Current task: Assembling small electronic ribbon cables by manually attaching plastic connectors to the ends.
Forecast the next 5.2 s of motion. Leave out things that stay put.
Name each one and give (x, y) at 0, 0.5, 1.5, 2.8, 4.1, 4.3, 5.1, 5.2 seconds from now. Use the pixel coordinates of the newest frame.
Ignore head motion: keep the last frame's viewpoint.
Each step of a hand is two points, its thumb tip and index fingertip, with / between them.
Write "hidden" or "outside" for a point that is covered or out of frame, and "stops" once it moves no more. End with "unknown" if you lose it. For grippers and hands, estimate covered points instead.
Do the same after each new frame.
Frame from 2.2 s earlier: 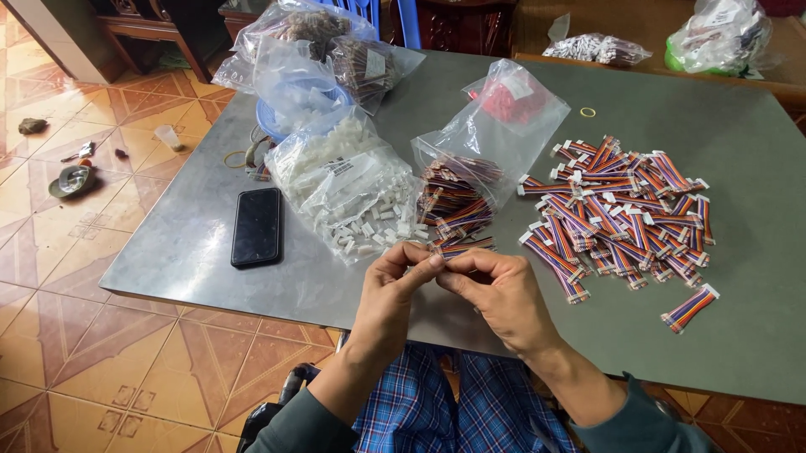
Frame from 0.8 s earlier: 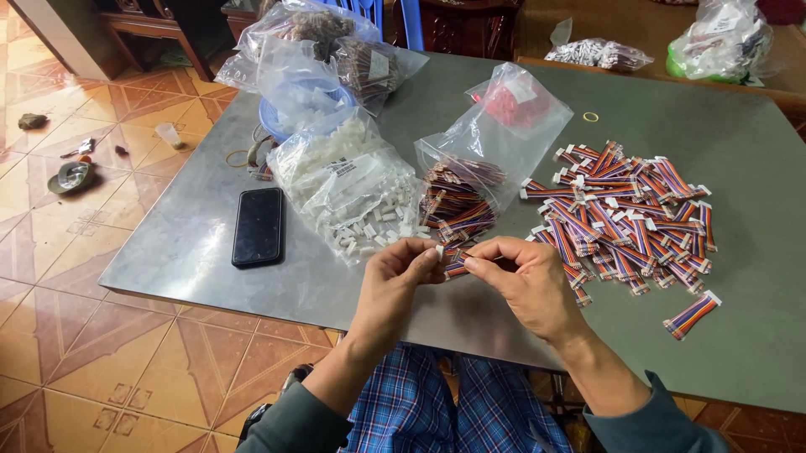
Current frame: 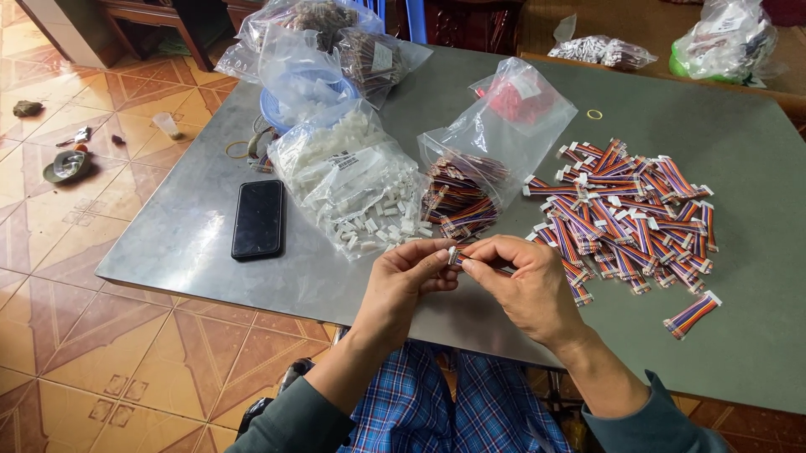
small white plastic connector: (452, 255) (457, 260) (465, 267) (461, 265) (459, 265) stops
left hand: (447, 252)/(454, 243) (452, 258)/(458, 246) (462, 264)/(463, 250) (458, 268)/(460, 251) (455, 269)/(460, 253) (451, 266)/(456, 252) (455, 252)/(459, 261) (457, 254)/(463, 265)
right hand: (467, 264)/(468, 270) (474, 266)/(475, 275) (474, 273)/(482, 281) (468, 280)/(471, 282) (469, 266)/(468, 271) (465, 273)/(462, 274) (460, 264)/(455, 271) (459, 266)/(453, 274)

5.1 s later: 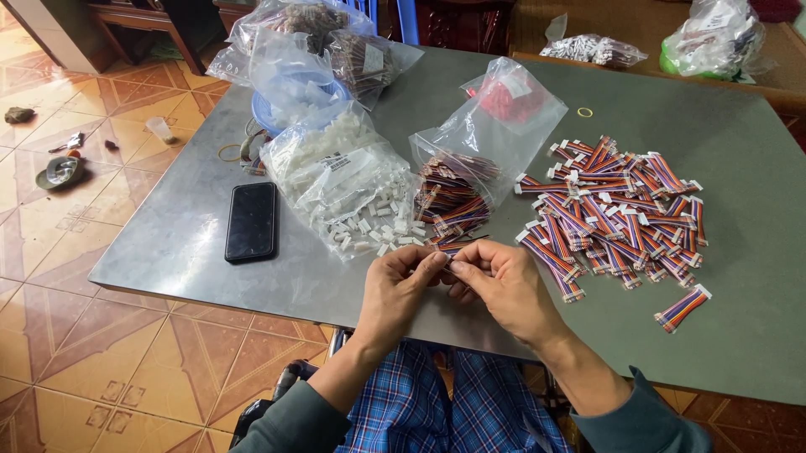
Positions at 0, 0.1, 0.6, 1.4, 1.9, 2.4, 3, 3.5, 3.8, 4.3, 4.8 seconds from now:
multicolored ribbon cable: (451, 262) (450, 263) (451, 265) (464, 267) (503, 273) (495, 264) (506, 250) hidden hidden hidden hidden
small white plastic connector: (446, 262) (445, 262) (443, 262) (455, 258) (485, 245) (478, 248) (491, 235) hidden hidden hidden hidden
multicolored ribbon cable: hidden hidden hidden (485, 254) (485, 254) (485, 254) (485, 254) (485, 254) (492, 261) (459, 243) (458, 254)
left hand: (446, 251)/(451, 260) (448, 253)/(454, 263) (437, 247)/(443, 270) (443, 251)/(447, 274) (440, 278)/(448, 260) (439, 257)/(448, 250) (457, 252)/(451, 252) (445, 269)/(446, 262) (443, 259)/(445, 251) (443, 273)/(423, 233) (458, 285)/(440, 231)
right hand: (451, 263)/(447, 269) (450, 265)/(445, 273) (443, 270)/(442, 273) (457, 267)/(453, 275) (483, 259)/(484, 263) (479, 261)/(480, 268) (493, 242)/(491, 256) (509, 244)/(506, 243) (481, 272)/(475, 268) (437, 270)/(437, 269) (443, 261)/(446, 256)

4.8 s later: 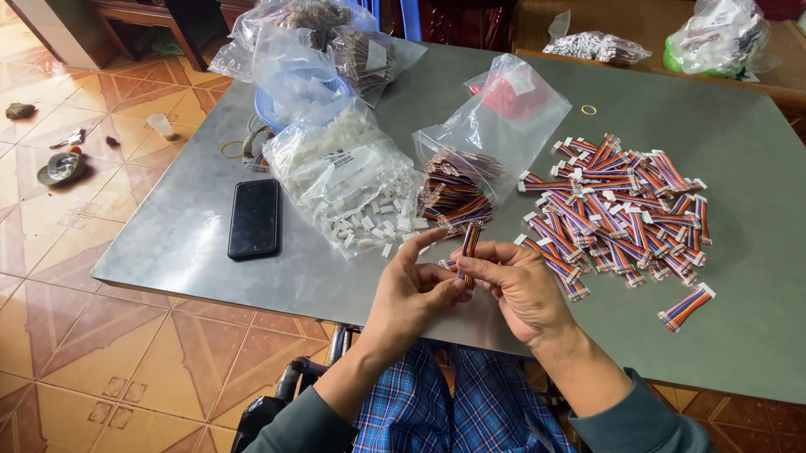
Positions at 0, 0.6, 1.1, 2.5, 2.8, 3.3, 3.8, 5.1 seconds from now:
multicolored ribbon cable: (469, 252) (458, 290) (468, 307) (473, 257) (460, 258) stops
left hand: (464, 284)/(445, 230) (458, 260)/(453, 259) (467, 275)/(459, 273) (441, 264)/(438, 249) (437, 255)/(436, 249) (437, 253)/(442, 243) (440, 258)/(446, 247) (459, 254)/(455, 254)
right hand: (450, 259)/(452, 254) (430, 283)/(437, 287) (439, 300)/(451, 307) (453, 256)/(455, 266) (460, 261)/(460, 271) (458, 266)/(459, 275) (461, 268)/(459, 276) (454, 265)/(450, 277)

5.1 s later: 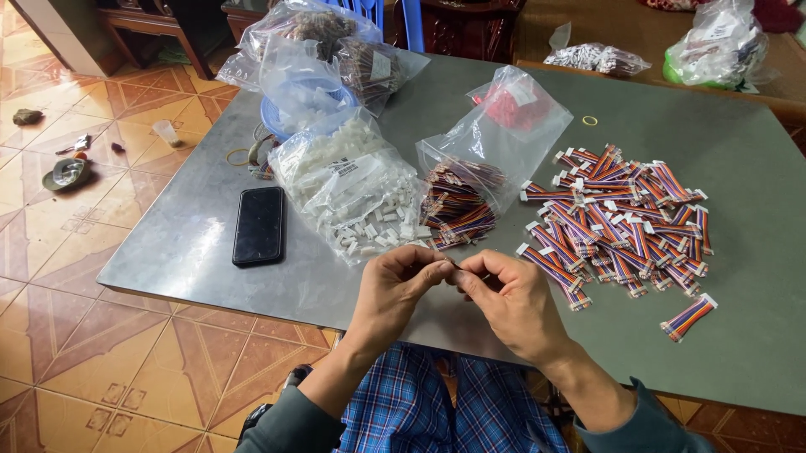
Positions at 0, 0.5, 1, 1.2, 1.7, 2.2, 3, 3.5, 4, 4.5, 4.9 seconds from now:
left hand: (462, 262)/(459, 262) (461, 260)/(459, 263) (458, 260)/(456, 265) (451, 255)/(451, 265) (449, 253)/(449, 265) (452, 257)/(451, 266) (438, 257)/(443, 246) (441, 258)/(447, 248) stops
right hand: (457, 273)/(454, 285) (453, 274)/(453, 287) (452, 277)/(454, 288) (453, 273)/(452, 286) (455, 267)/(450, 280) (455, 269)/(452, 283) (465, 262)/(463, 269) (458, 267)/(456, 275) stops

